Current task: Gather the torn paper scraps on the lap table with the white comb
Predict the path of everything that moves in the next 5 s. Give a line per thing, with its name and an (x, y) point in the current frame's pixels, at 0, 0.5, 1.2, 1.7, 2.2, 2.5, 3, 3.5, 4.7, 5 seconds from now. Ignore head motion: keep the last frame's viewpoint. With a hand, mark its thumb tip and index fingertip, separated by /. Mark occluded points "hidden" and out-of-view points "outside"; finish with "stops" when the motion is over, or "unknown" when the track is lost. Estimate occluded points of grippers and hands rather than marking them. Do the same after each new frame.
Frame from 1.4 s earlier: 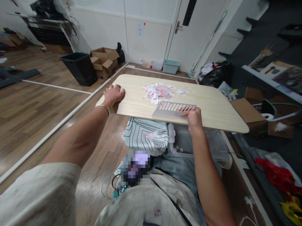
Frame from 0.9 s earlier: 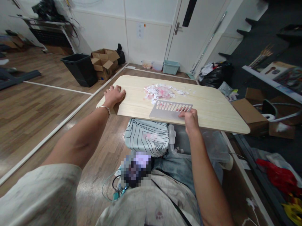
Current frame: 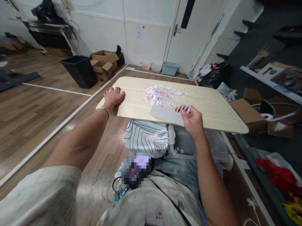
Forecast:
white slotted plastic comb: (170, 110) (171, 108) (179, 111) (181, 113) (164, 113) (164, 116) (162, 117) (163, 114) (162, 110) (162, 110)
right hand: (177, 108)/(178, 110) (179, 114)/(180, 110) (187, 117)/(188, 114) (189, 118)/(191, 115) (170, 117)/(168, 114) (171, 120)/(163, 116) (168, 122)/(160, 117) (167, 115)/(165, 118) (170, 108)/(165, 108) (170, 107)/(166, 105)

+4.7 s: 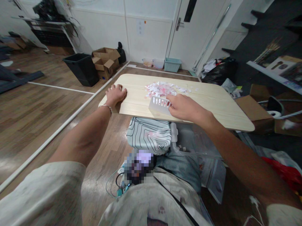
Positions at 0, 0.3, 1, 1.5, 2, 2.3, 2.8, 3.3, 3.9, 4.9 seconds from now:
white slotted plastic comb: (165, 107) (164, 107) (164, 107) (164, 107) (162, 111) (162, 117) (180, 105) stops
right hand: (172, 106)/(167, 105) (172, 104)/(168, 102) (172, 107)/(168, 103) (169, 105)/(166, 103) (165, 108)/(166, 111) (165, 114)/(167, 116) (184, 103)/(186, 107) stops

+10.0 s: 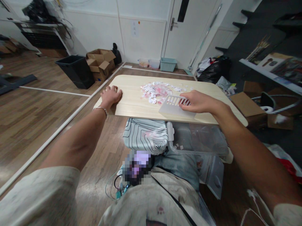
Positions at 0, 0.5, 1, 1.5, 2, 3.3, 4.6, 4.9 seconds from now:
white slotted plastic comb: (176, 105) (174, 101) (175, 106) (183, 107) (183, 109) (185, 110) (175, 111) (173, 114)
left hand: (121, 90)/(117, 88) (121, 90)/(116, 88) (121, 90)/(116, 89) (120, 90)/(116, 88) (110, 86)/(114, 92) (105, 115)/(103, 123) (130, 94)/(129, 92) (130, 94)/(128, 92)
right hand: (181, 107)/(184, 106) (177, 101)/(178, 101) (179, 106)/(183, 107) (188, 107)/(192, 108) (188, 108)/(193, 109) (191, 109)/(192, 111) (181, 111)/(179, 112) (179, 114)/(178, 114)

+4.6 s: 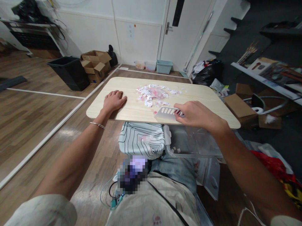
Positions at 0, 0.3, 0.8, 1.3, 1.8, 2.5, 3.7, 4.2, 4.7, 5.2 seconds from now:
white slotted plastic comb: (171, 114) (169, 117) (171, 117) (168, 122) (175, 117) (174, 115) (176, 113) (173, 114) (169, 116) (174, 112)
left hand: (126, 97)/(125, 94) (126, 96)/(124, 94) (126, 97)/(125, 94) (125, 96)/(124, 93) (125, 96)/(123, 94) (99, 133)/(100, 140) unknown
right hand: (177, 114)/(175, 115) (175, 117)/(174, 117) (177, 117)/(176, 118) (174, 121)/(173, 122) (181, 117)/(179, 117) (181, 116)/(180, 116) (183, 114)/(182, 114) (180, 115)/(179, 115) (176, 115)/(174, 116) (179, 112)/(178, 112)

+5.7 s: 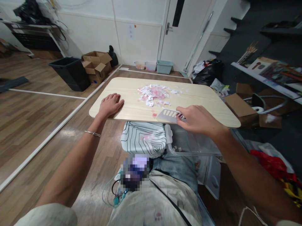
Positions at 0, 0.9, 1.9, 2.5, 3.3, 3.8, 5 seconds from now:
white slotted plastic comb: (173, 117) (179, 114) (177, 117) (177, 116) stops
left hand: (122, 100)/(121, 97) (123, 99)/(121, 97) (123, 100)/(121, 97) (122, 99)/(121, 96) (115, 125)/(119, 124) (132, 170)/(127, 173) (94, 133)/(90, 142)
right hand: (180, 116)/(178, 116) (186, 114)/(185, 115) (183, 117)/(182, 118) (182, 117)/(182, 118) (186, 118)/(185, 118) (184, 117)/(184, 117) (184, 116)/(183, 116)

